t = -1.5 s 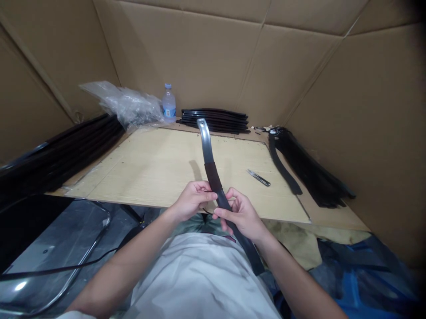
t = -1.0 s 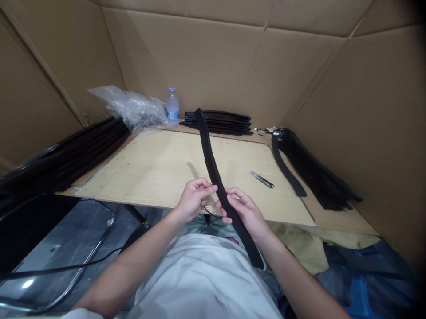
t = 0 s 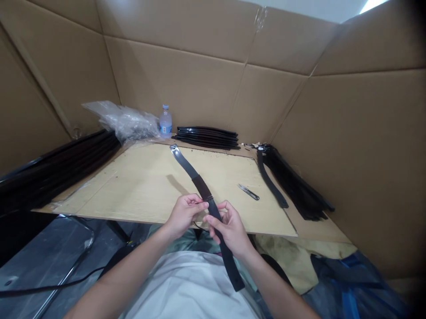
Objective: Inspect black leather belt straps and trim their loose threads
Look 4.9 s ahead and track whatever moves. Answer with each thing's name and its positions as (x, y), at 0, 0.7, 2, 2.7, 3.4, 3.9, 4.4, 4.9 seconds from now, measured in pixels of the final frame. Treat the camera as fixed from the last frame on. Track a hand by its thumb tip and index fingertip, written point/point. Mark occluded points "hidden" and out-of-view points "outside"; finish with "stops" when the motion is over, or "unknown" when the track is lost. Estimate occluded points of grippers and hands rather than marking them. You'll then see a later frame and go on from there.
left hand: (209, 204)/(201, 207) (213, 217)/(209, 209) (213, 209)/(203, 211) (213, 214)/(203, 213) (214, 213)/(205, 209) (214, 212)/(205, 214) (215, 216)/(206, 213) (214, 208)/(204, 213)
right hand: (210, 215)/(217, 212) (210, 232)/(216, 223) (216, 213)/(222, 217) (209, 229)/(217, 218) (211, 220)/(208, 210) (215, 216)/(222, 216) (210, 226)/(211, 212) (218, 214)/(221, 215)

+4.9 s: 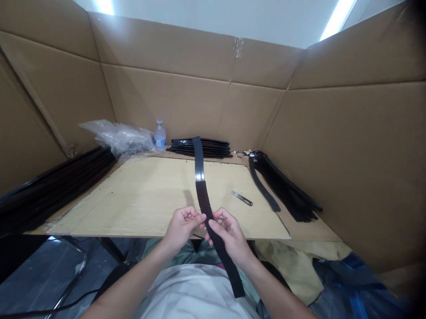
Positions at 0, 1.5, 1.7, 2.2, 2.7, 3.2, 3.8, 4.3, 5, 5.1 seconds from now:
left hand: (207, 217)/(198, 222) (210, 220)/(204, 224) (209, 219)/(202, 224) (206, 215)/(198, 221) (210, 226)/(210, 223) (208, 219)/(203, 227) (209, 225)/(207, 219) (204, 217)/(199, 223) (205, 220)/(202, 217) (205, 221)/(199, 221)
right hand: (210, 222)/(214, 222) (214, 216)/(215, 227) (215, 214)/(214, 227) (216, 216)/(215, 227) (207, 236)/(217, 229) (213, 218)/(218, 230) (206, 226)/(206, 219) (213, 215)/(210, 225) (204, 230)/(205, 216) (203, 234)/(205, 225)

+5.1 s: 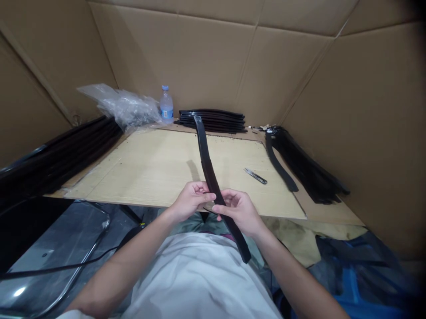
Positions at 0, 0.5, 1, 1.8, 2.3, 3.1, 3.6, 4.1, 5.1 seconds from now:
left hand: (216, 196)/(209, 196) (217, 197)/(208, 198) (214, 188)/(205, 194) (216, 193)/(205, 198) (214, 191)/(206, 194) (215, 188)/(207, 192) (214, 187)/(205, 195) (220, 188)/(212, 197) (215, 189)/(210, 191)
right hand: (214, 208)/(216, 199) (224, 192)/(227, 202) (224, 193)/(222, 199) (223, 192)/(219, 200) (218, 196)/(219, 199) (221, 197)/(220, 191) (224, 197)/(226, 195) (219, 207)/(220, 196) (214, 199)/(215, 196)

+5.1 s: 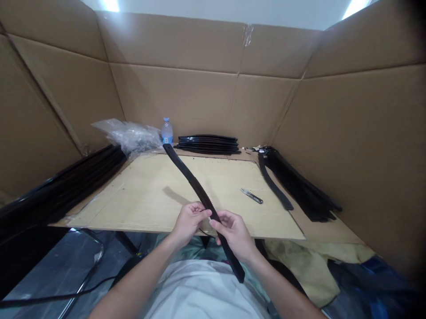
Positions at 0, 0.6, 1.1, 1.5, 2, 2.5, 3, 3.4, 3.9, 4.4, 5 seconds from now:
left hand: (213, 211)/(208, 213) (213, 216)/(206, 213) (214, 214)/(205, 218) (216, 216)/(212, 213) (213, 210)/(205, 217) (214, 215)/(206, 221) (215, 218)/(211, 216) (214, 215)/(208, 220) (218, 214)/(215, 219) (217, 215)/(213, 218) (217, 217)/(215, 214)
right hand: (212, 222)/(213, 218) (211, 226)/(215, 213) (213, 226)/(222, 223) (217, 220)/(215, 211) (221, 213)/(221, 221) (213, 225)/(222, 223) (212, 224)/(211, 209) (216, 218)/(219, 219) (222, 210)/(222, 222) (223, 211)/(222, 224) (214, 227)/(216, 224)

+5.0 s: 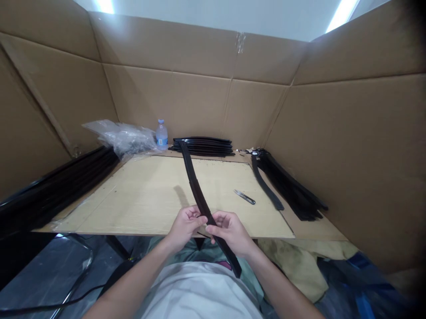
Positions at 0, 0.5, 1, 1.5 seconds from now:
left hand: (210, 218)/(208, 215) (209, 216)/(206, 223) (206, 210)/(199, 218) (210, 219)/(208, 217)
right hand: (207, 228)/(209, 225) (215, 212)/(216, 225) (215, 214)/(216, 223) (208, 224)/(207, 218)

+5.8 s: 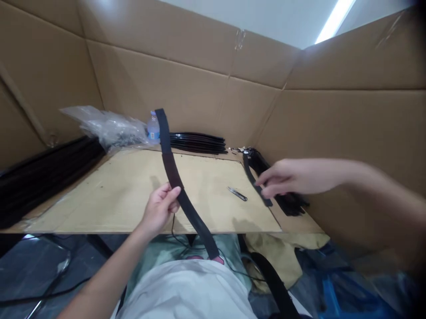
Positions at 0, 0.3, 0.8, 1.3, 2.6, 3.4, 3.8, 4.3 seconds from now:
black strap with brown cord wrapping: (177, 187) (189, 200) (193, 196) (192, 195) (190, 191) (190, 195) (189, 194) (198, 199)
left hand: (180, 191)/(180, 191) (188, 196)/(188, 200) (193, 200)/(187, 207) (197, 207)/(189, 207) (193, 199)/(185, 206) (196, 203)/(188, 207) (196, 203)/(186, 209) (197, 205)/(191, 210)

